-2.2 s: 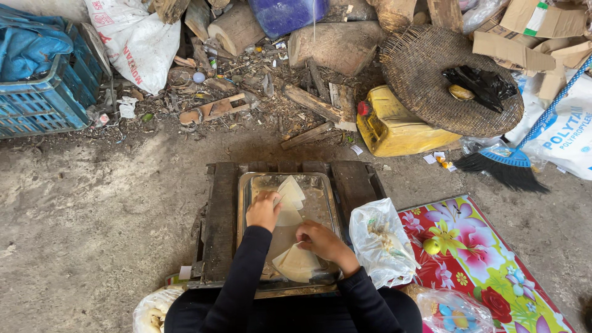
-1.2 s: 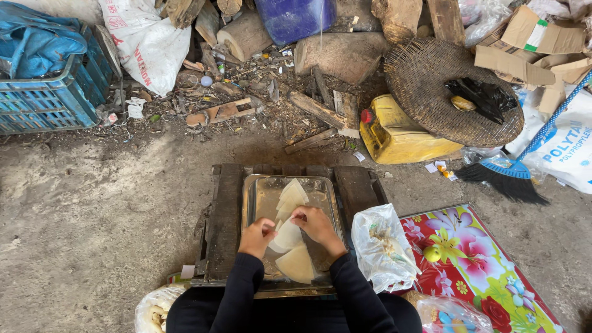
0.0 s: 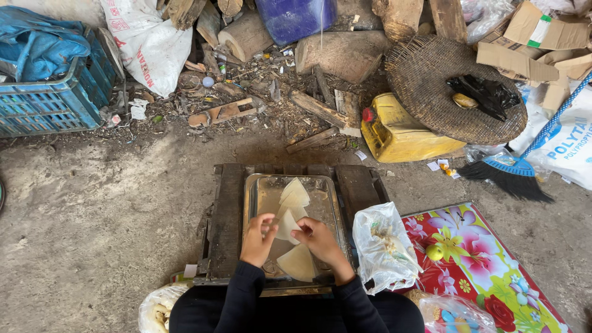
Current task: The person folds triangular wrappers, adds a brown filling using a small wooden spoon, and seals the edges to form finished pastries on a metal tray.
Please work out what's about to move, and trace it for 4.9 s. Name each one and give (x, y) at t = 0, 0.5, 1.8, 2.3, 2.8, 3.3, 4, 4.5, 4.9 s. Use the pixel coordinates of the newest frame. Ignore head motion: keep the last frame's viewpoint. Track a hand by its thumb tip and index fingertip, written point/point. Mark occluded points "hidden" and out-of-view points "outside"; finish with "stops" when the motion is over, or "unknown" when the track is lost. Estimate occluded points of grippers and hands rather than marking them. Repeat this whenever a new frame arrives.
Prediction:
stack of triangular wrappers: (297, 264) (297, 264) (312, 268) (312, 269) (313, 268) (315, 272) (310, 269) (306, 267) (311, 266)
single triangular wrapper: hidden hidden hidden hidden hidden (304, 260) (290, 259) (288, 250) (288, 247)
left hand: (276, 227)/(273, 218) (283, 230)/(283, 227) (284, 230)/(278, 234) (286, 232)/(277, 230) (293, 236)/(289, 237) (310, 270)/(301, 245) (287, 247)/(290, 240) (277, 244)/(277, 237) (278, 247)/(277, 246)
right hand: (292, 234)/(297, 232) (293, 234)/(296, 226) (319, 255)/(319, 248) (322, 255)/(325, 251) (327, 254)/(327, 239) (308, 249)/(307, 240) (294, 261)/(293, 248) (308, 252)/(311, 239) (321, 257)/(321, 251)

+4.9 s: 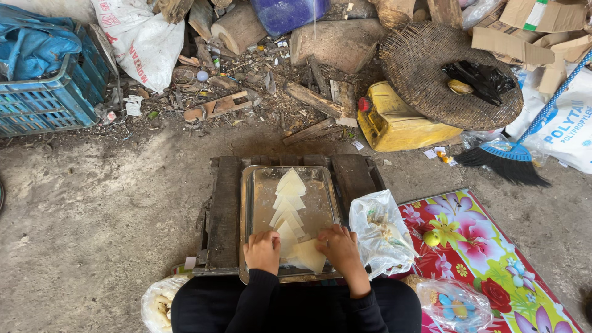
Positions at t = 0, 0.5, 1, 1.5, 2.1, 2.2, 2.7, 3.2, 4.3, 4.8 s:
left hand: (276, 239)/(276, 238) (281, 240)/(278, 240) (276, 235)/(275, 233) (273, 246)/(271, 243) (276, 246)/(271, 247) (280, 244)/(274, 245) (345, 246)/(348, 235) (360, 241)/(362, 224) stops
right hand: (320, 246)/(320, 240) (319, 246)/(320, 240) (325, 255)/(324, 250) (282, 238)/(283, 235) (372, 230)/(368, 222) (388, 236)/(384, 226) (393, 239)/(380, 224) (390, 242)/(380, 226) (394, 250)/(381, 232) (393, 256)/(378, 243)

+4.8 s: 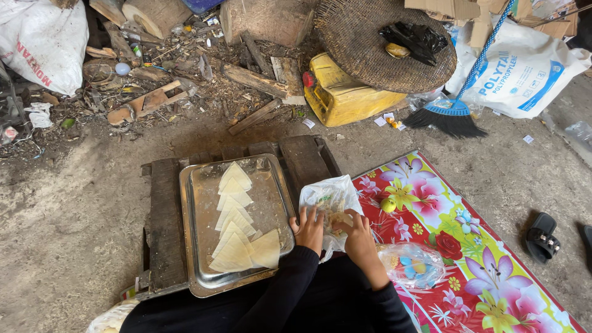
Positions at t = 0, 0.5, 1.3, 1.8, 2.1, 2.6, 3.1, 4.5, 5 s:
white plastic bag with scraps: (330, 211) (330, 210) (329, 214) (321, 218) (326, 213) (319, 202) stops
left hand: (318, 224)/(321, 214) (319, 226)/(321, 211) (270, 238)/(272, 226) (220, 261)/(219, 248) (223, 261)/(221, 248) (234, 251)/(224, 232) (235, 247)/(227, 226) stops
right hand: (352, 236)/(335, 227) (354, 235)/(345, 226) (350, 227)/(339, 212) (331, 218)/(332, 214) (335, 201)/(337, 197) (293, 227)/(279, 224) (258, 238)/(239, 228) (266, 211)/(234, 219) (259, 195)/(233, 206)

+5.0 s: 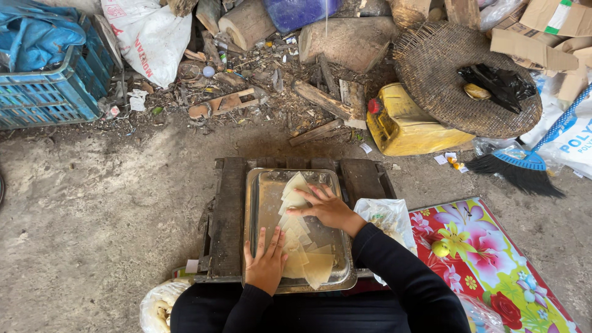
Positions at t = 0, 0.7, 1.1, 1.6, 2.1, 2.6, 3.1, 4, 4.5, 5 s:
left hand: (287, 254)/(282, 232) (288, 252)/(281, 231) (291, 255)/(284, 232) (284, 243)/(282, 241) (292, 213)/(286, 190) (292, 213)/(287, 189) (292, 214)/(286, 189) (293, 213)/(287, 190) (293, 214)/(287, 190) (294, 214)/(287, 197)
right hand: (315, 208)/(289, 213) (319, 201)/(288, 202) (319, 202)/(289, 202) (319, 201)/(289, 202) (320, 202)/(290, 201) (327, 202)/(292, 192) (327, 190)/(296, 177) (304, 209)/(288, 202) (309, 198)/(295, 183) (315, 196)/(297, 181)

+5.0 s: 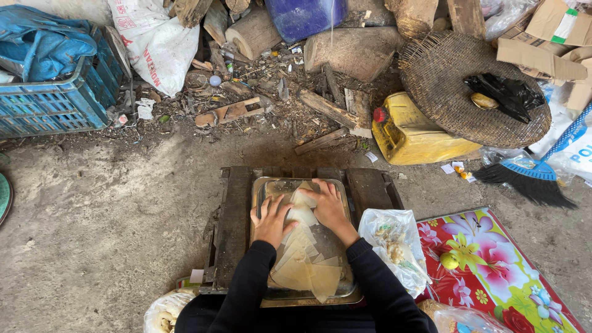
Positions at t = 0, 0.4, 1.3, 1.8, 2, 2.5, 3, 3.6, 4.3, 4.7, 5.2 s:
stack of triangular wrappers: (325, 280) (325, 280) (325, 280) (325, 280) (325, 280) (325, 280) (325, 280) (318, 285) (309, 276) (195, 265) (212, 280)
clear plastic bag of brown filling: (463, 320) (463, 320) (463, 320) (463, 320) (463, 320) (463, 320) (463, 320) (463, 320) (463, 320) outside outside
left hand: (298, 224)/(291, 206) (297, 225)/(293, 204) (297, 225)/(292, 204) (295, 226)/(289, 217) (294, 224)/(290, 222) (292, 222)/(287, 214) (283, 219)/(282, 209) (314, 306)/(318, 286) (303, 272)/(302, 266) (194, 278)/(192, 275) (226, 301)/(214, 273)
right hand: (320, 206)/(301, 190) (317, 207)/(302, 190) (323, 191)/(309, 177) (349, 226)/(330, 218) (361, 252)/(337, 247) (347, 286)/(344, 256) (436, 297)/(447, 280) (366, 304)/(369, 294) outside (450, 321)/(453, 311) outside/(458, 326)

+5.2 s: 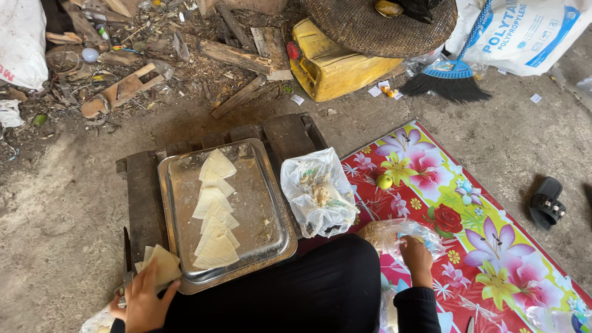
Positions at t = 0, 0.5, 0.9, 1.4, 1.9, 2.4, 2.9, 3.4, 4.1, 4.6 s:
white plastic bag with scraps: (319, 192) (321, 187) (315, 167) (306, 144) (299, 143) stops
clear plastic bag of brown filling: (400, 240) (398, 234) (403, 226) (405, 228) (414, 230) (418, 229) (420, 222) (360, 188) (329, 195) (324, 195)
left hand: (177, 281)/(156, 259) (290, 164)/(283, 152) (288, 123)/(289, 124) (305, 140)/(300, 130) (391, 234)/(377, 224) (392, 225)/(385, 221) (383, 208)/(385, 208) (326, 183)/(324, 170) (310, 188)/(303, 182) (307, 186)/(300, 178)
right hand: (399, 242)/(399, 234) (390, 227)/(396, 221) (392, 223)/(394, 225) (392, 226)/(400, 226) (402, 229)/(401, 228) (392, 228)/(400, 228) (403, 231)/(403, 222) (368, 191)/(364, 181) (339, 192)/(337, 182) (329, 192)/(331, 187)

